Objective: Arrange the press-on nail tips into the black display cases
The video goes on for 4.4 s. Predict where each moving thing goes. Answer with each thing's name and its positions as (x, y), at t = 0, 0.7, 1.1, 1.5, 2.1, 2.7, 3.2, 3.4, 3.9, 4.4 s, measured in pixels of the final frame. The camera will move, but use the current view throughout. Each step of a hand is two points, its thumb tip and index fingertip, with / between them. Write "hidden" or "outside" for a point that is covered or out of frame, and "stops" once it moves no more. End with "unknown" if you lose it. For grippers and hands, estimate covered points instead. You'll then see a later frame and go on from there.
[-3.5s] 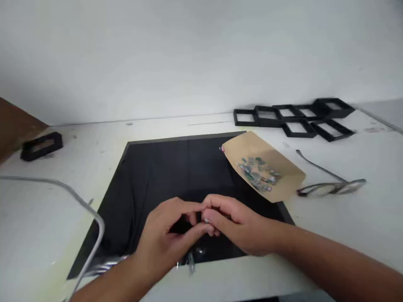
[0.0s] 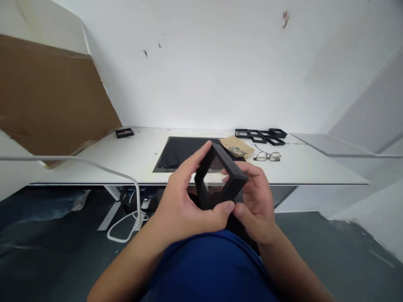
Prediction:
black hinged display case with clear windows: (220, 177) (230, 198) (233, 210) (236, 212) (230, 205) (210, 184) (212, 177) (207, 169) (200, 147) (195, 149)
left hand: (226, 197)/(211, 142) (236, 251)/(231, 160) (236, 264)/(236, 178) (242, 277)/(248, 182) (221, 272)/(232, 172) (188, 169)/(203, 147) (190, 151)/(204, 153) (197, 149)/(198, 149) (193, 132)/(191, 130) (194, 140)/(192, 139)
right hand: (230, 203)/(232, 167) (240, 191)/(224, 162) (246, 211)/(223, 171) (240, 212)/(223, 173) (243, 207)/(218, 173) (241, 197)/(235, 180) (227, 189)/(221, 182) (213, 181)/(208, 173) (235, 155)/(234, 151) (238, 142)/(239, 139)

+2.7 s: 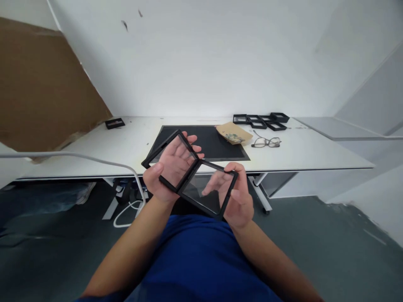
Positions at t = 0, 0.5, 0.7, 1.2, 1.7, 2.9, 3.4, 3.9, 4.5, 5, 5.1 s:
black hinged display case with clear windows: (189, 175) (200, 167) (198, 157) (192, 134) (189, 137) (201, 136) stops
light teal press-on nail tip: hidden hidden hidden hidden hidden (241, 111) (235, 118) (233, 118) (223, 125) (208, 142) (207, 143)
left hand: (163, 159)/(186, 133) (176, 139)/(193, 140) (188, 136)/(190, 137) (185, 118)/(182, 117) (188, 128)/(186, 127) (195, 133)/(192, 136) (196, 134)/(194, 137) (197, 133)/(195, 135) (193, 132)/(185, 127) (205, 149)/(208, 141) (206, 149)/(207, 143)
right hand: (228, 187)/(225, 169) (216, 179)/(211, 172) (204, 170)/(199, 162) (229, 142)/(229, 138) (235, 128)/(236, 125) (240, 108)/(243, 115) (233, 114)/(237, 120) (231, 114)/(236, 121) (222, 123)/(224, 127) (209, 136)/(209, 142) (208, 136)/(208, 143)

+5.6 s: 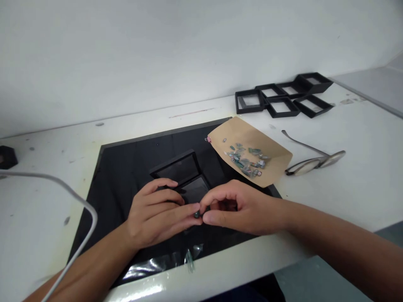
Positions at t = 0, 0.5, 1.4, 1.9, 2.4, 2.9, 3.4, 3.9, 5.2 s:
light teal press-on nail tip: (198, 215) (190, 201) (192, 195) (191, 192) (190, 190) (190, 191) (191, 190) (187, 194) (187, 194)
dark teal press-on nail tip: hidden hidden hidden hidden (250, 151) (255, 137) (255, 160) (236, 190) (201, 187)
left hand: (199, 214)/(198, 206) (193, 204)/(189, 197) (195, 200)/(188, 190) (192, 195)/(187, 191) (192, 192)/(186, 186) (192, 192)/(187, 186) (192, 193)/(189, 187) (182, 204)/(178, 189) (187, 209)/(184, 189)
right hand: (200, 226)/(198, 221) (202, 220)/(193, 213) (208, 229)/(198, 219) (258, 146)/(262, 144) (251, 155)/(253, 155) (253, 139)/(257, 142) (243, 157)/(259, 166) (231, 185)/(235, 188) (203, 188)/(201, 187)

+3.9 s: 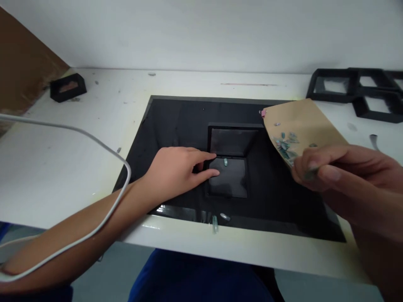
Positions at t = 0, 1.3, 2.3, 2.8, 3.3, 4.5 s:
dark teal press-on nail tip: (311, 174) (239, 162) (234, 170) (236, 171) (226, 179) hidden
right hand: (310, 165)/(307, 172) (241, 164)/(238, 162) (238, 169)/(238, 168) (238, 168)/(247, 175) (231, 181)/(226, 174) (247, 186)/(238, 178)

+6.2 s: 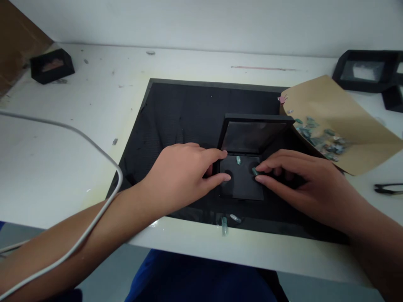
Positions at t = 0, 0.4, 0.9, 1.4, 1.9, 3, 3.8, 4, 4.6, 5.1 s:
dark teal press-on nail tip: (254, 171) (247, 165) (245, 158) (239, 166) (240, 164) (237, 163) stops
left hand: (223, 176)/(223, 154) (224, 174)/(230, 153) (225, 175)/(237, 159) (226, 175)/(211, 174) (229, 168)/(227, 155) (228, 176)/(226, 152) stops
right hand: (259, 177)/(256, 174) (256, 164)/(245, 165) (252, 158)/(244, 156) (253, 159)/(253, 162) (240, 170)/(241, 168) (312, 144)/(302, 144) (311, 144)/(309, 144) (321, 142)/(322, 139) (376, 128)/(391, 94) (338, 129)/(328, 122)

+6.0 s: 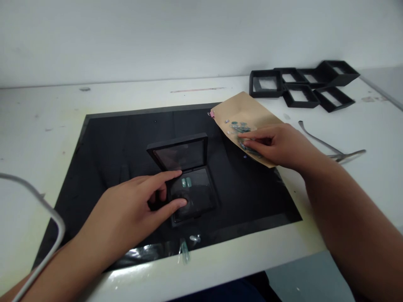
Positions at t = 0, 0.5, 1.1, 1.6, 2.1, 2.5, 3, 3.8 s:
pale grey-green press-on nail tip: hidden (242, 139) (262, 124) (274, 119) (286, 111) (280, 126) (265, 118) (223, 177)
right hand: (244, 142)/(239, 138) (245, 142)/(241, 142) (257, 128)/(266, 133) (268, 121)/(277, 128) (278, 113)/(291, 125) (273, 127)/(285, 136) (255, 123)/(265, 127) (220, 168)/(229, 179)

